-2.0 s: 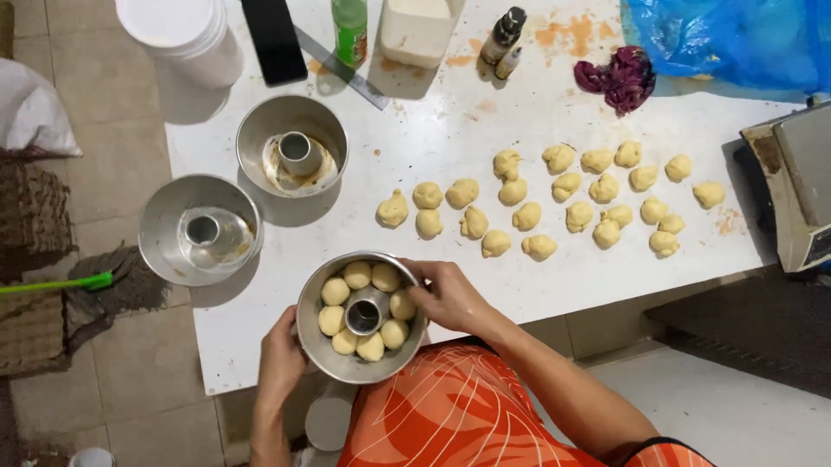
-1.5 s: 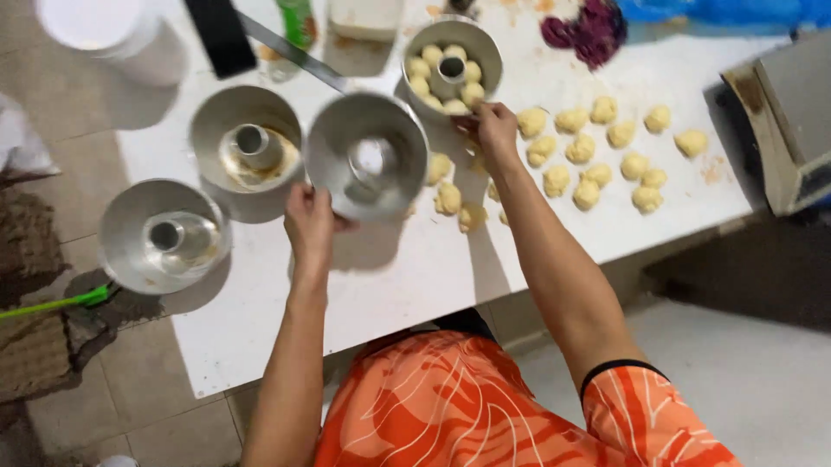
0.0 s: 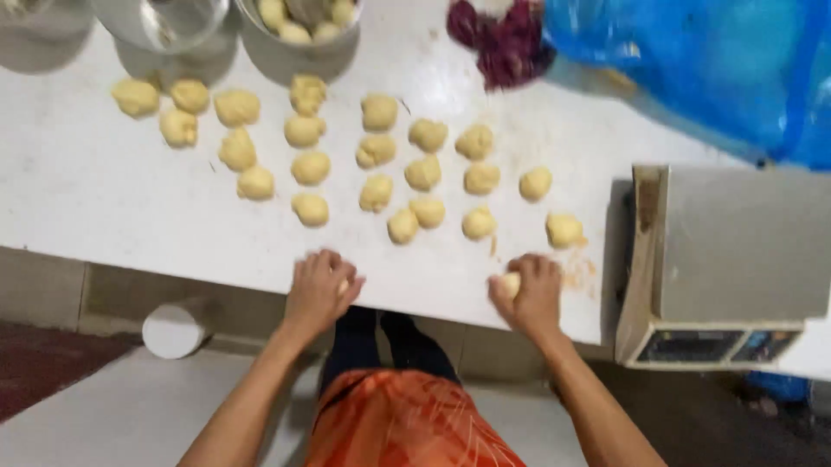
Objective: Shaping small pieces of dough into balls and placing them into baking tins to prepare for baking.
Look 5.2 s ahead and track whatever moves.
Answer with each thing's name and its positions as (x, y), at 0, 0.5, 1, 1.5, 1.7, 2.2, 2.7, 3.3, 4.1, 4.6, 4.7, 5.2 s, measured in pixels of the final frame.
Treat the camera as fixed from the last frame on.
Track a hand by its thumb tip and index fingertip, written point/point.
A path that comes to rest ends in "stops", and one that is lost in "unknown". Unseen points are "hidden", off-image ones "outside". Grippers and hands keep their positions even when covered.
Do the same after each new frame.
yellow dough piece: (341, 285) (341, 277) (340, 270) (340, 262) (374, 326) (276, 272) (158, 164) (189, 74) outside stops
yellow dough piece: (510, 284) (509, 282) (507, 280) (505, 277) (509, 276) (509, 276) (509, 276) (509, 276) (456, 279) (201, 180) (162, 163) (103, 98)
left hand: (368, 275)/(357, 272) (383, 267)/(372, 262) (375, 237)/(363, 237) (352, 277)/(348, 258) (372, 333)/(374, 294) (258, 283)/(276, 247) (120, 162)/(155, 127) outside (462, 289)/(475, 263) (211, 195)/(228, 160) (180, 174)/(201, 148) (103, 111)/(152, 95)
right hand: (485, 279)/(499, 271) (473, 268)/(482, 262) (485, 253)/(499, 250) (478, 290)/(502, 263) (382, 347)/(385, 320) (246, 288)/(254, 263) (104, 145)/(107, 137) (354, 219)/(374, 200) (463, 296)/(474, 281) (198, 183)/(200, 176) (148, 158)/(148, 138) (71, 93)/(68, 58)

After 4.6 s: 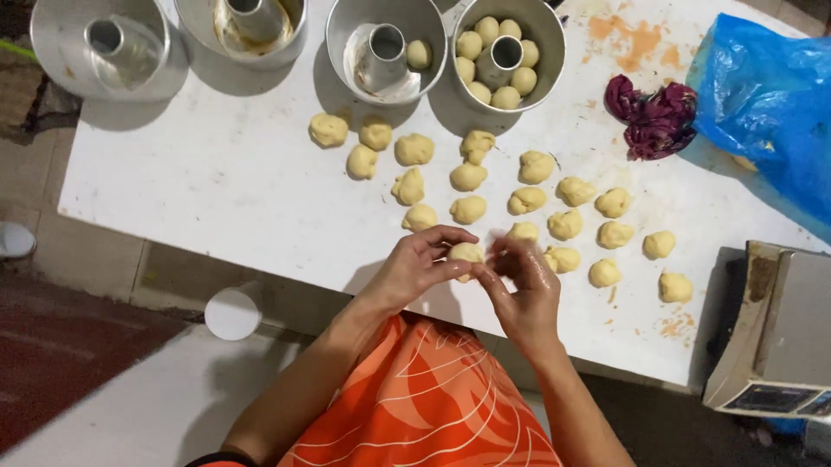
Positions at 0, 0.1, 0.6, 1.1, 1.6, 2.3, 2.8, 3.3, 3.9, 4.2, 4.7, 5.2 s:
yellow dough piece: (465, 256) (439, 239) (407, 182) (417, 1) (410, 38) stops
yellow dough piece: (419, 218) (419, 218) (419, 218) (419, 218) (419, 218) (428, 299) (426, 273) (423, 246) (549, 348) (538, 349) (557, 354) (533, 337)
yellow dough piece: (459, 240) (459, 240) (459, 240) (459, 240) (455, 241) (555, 343) (587, 329) (621, 315) (608, 326) stops
left hand: (471, 268)/(474, 236) (448, 248)/(450, 222) (409, 197)/(427, 179) (417, 24)/outside (418, 120)/(430, 127) (468, 293)/(452, 280) (471, 262)/(463, 261) (460, 261)/(457, 256) (592, 384)/(588, 355) (586, 397)/(587, 362) (614, 409)/(612, 374) (575, 391)/(572, 348)
right hand: (477, 263)/(482, 258) (453, 244)/(458, 229) (414, 192)/(420, 166) (486, 191)/(497, 167) (448, 237)/(472, 227) (556, 323)/(571, 322) (587, 308)/(599, 304) (624, 320)/(637, 320) (616, 389)/(621, 387) (614, 406)/(618, 393) (642, 426)/(647, 417) (588, 387)/(588, 383)

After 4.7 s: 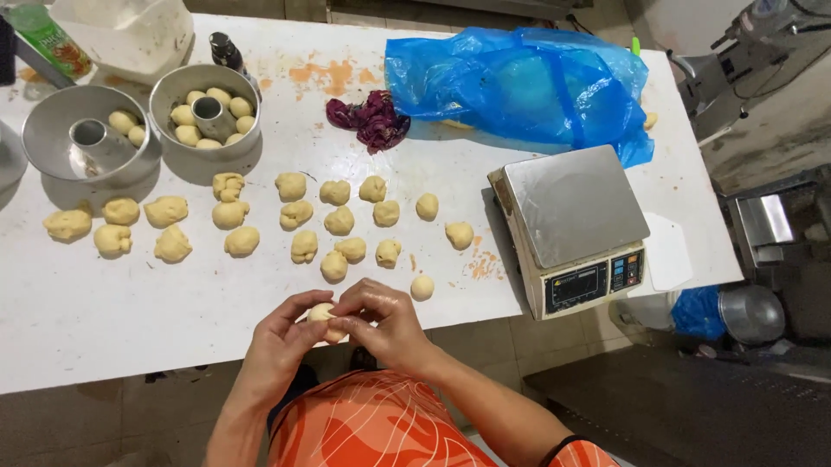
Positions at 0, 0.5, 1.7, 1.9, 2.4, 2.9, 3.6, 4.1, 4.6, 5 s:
yellow dough piece: (322, 315) (280, 311) hidden hidden hidden hidden (91, 114) stops
yellow dough piece: (422, 287) (422, 287) (422, 287) (422, 287) (382, 300) (187, 293) (30, 223) (48, 165) (60, 127) (60, 127)
yellow dough piece: (387, 253) (387, 253) (387, 253) (387, 253) (387, 253) (387, 253) (387, 253) (387, 253) (387, 253) (369, 313)
yellow dough piece: (458, 235) (458, 235) (458, 235) (458, 235) (458, 235) (458, 235) (458, 235) (458, 235) (457, 231) (443, 288)
left hand: (331, 323)/(335, 298) (281, 322)/(288, 291) unknown
right hand: (336, 320)/(334, 309) (284, 311)/(277, 305) (356, 303)/(372, 283) (432, 321)/(442, 307) (384, 302)/(387, 287) (179, 291)/(165, 285) (7, 218)/(0, 206) (197, 228)/(210, 201) (447, 229)/(469, 221) (425, 288)/(444, 277)

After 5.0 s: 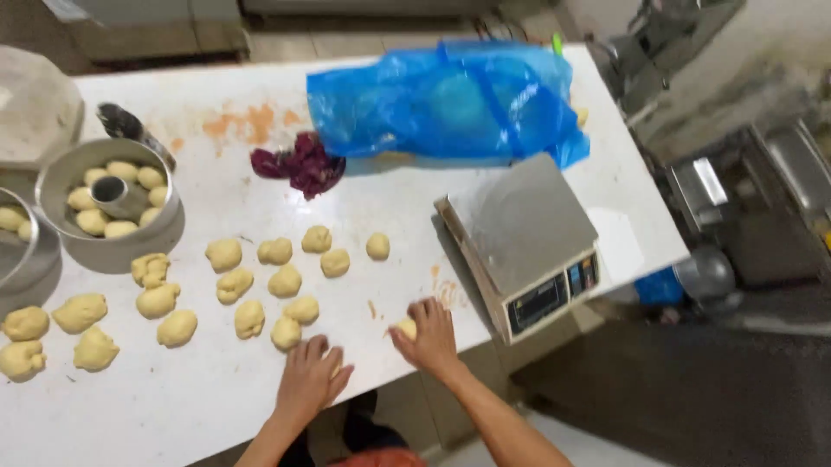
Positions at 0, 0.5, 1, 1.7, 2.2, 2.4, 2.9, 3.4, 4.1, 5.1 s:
yellow dough piece: (335, 371) (351, 363) (365, 356) (344, 380) (257, 397) (156, 433) outside outside outside outside
yellow dough piece: (406, 328) hidden hidden hidden (419, 324) (419, 324) (419, 324) (419, 324) (419, 324) (172, 395)
left hand: (355, 367)/(340, 357) (374, 356)/(367, 357) (384, 370)/(363, 352) (351, 388)/(346, 370) (252, 424)/(245, 390) (122, 459)/(129, 409) outside outside (73, 315)/(84, 309) (187, 401)/(200, 368)
right hand: (388, 333)/(405, 318) (401, 332)/(402, 328) (392, 325)/(402, 313) (377, 354)/(380, 327) (250, 418)/(246, 411) outside/(118, 444) outside outside (386, 378)/(398, 364) (191, 392)/(184, 380)

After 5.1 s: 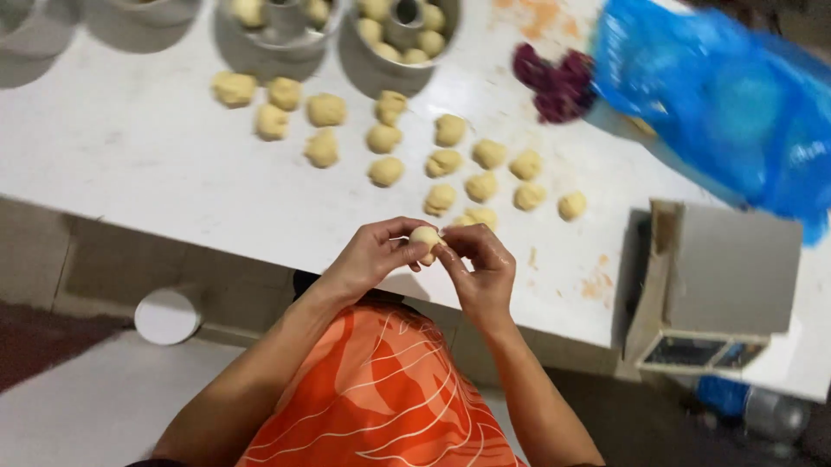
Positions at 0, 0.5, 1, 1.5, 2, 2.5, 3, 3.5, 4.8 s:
yellow dough piece: (425, 239) (287, 147) (282, 112) (261, 54) (244, 9) stops
yellow dough piece: (482, 218) (482, 218) (482, 218) (482, 218) (482, 218) (469, 251) (456, 285) hidden (421, 304)
yellow dough piece: (464, 223) (464, 223) (464, 223) (464, 223) (428, 245) (522, 279) (552, 305) hidden (542, 284)
left hand: (428, 250)/(436, 227) (277, 145)/(292, 118) (270, 100)/(292, 80) (310, 25)/(317, 10) (425, 190)/(454, 183) (475, 279)/(470, 261) (477, 292)/(467, 286) (505, 271)/(499, 264) (433, 311)/(433, 270)
right hand: (438, 246)/(441, 234) (274, 136)/(279, 109) (278, 86)/(279, 78) (402, 165)/(414, 152) (429, 247)/(442, 244) (517, 272)/(534, 273) (539, 297)/(548, 293) (526, 268)/(529, 266) (429, 316)/(429, 305)

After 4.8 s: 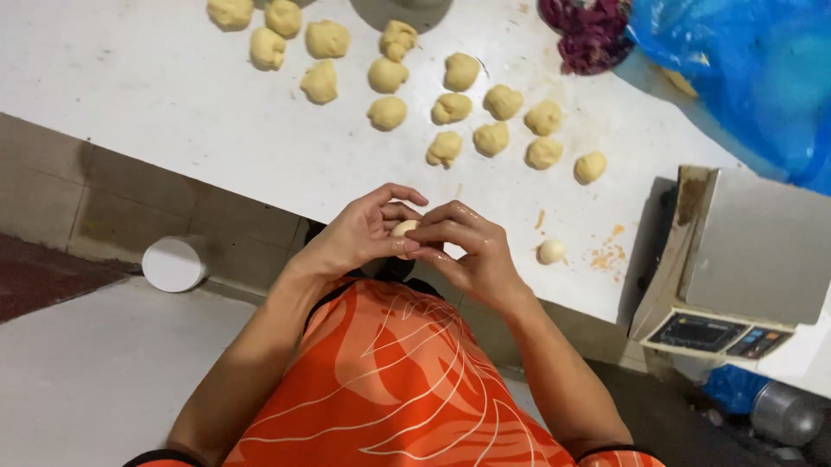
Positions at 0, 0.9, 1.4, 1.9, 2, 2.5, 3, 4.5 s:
yellow dough piece: (405, 236) outside outside outside outside hidden hidden hidden
yellow dough piece: (551, 250) (551, 250) (551, 250) (551, 250) (551, 250) (551, 250) (519, 237) hidden
left hand: (419, 247)/(423, 204) (189, 4)/outside outside outside outside (381, 129)/(399, 115) (523, 248)/(532, 232) outside
right hand: (412, 248)/(412, 235) outside outside (377, 81)/(385, 61) (417, 132)/(425, 116) (552, 281)/(560, 276) (531, 245)/(537, 236) (365, 103)/(382, 88)

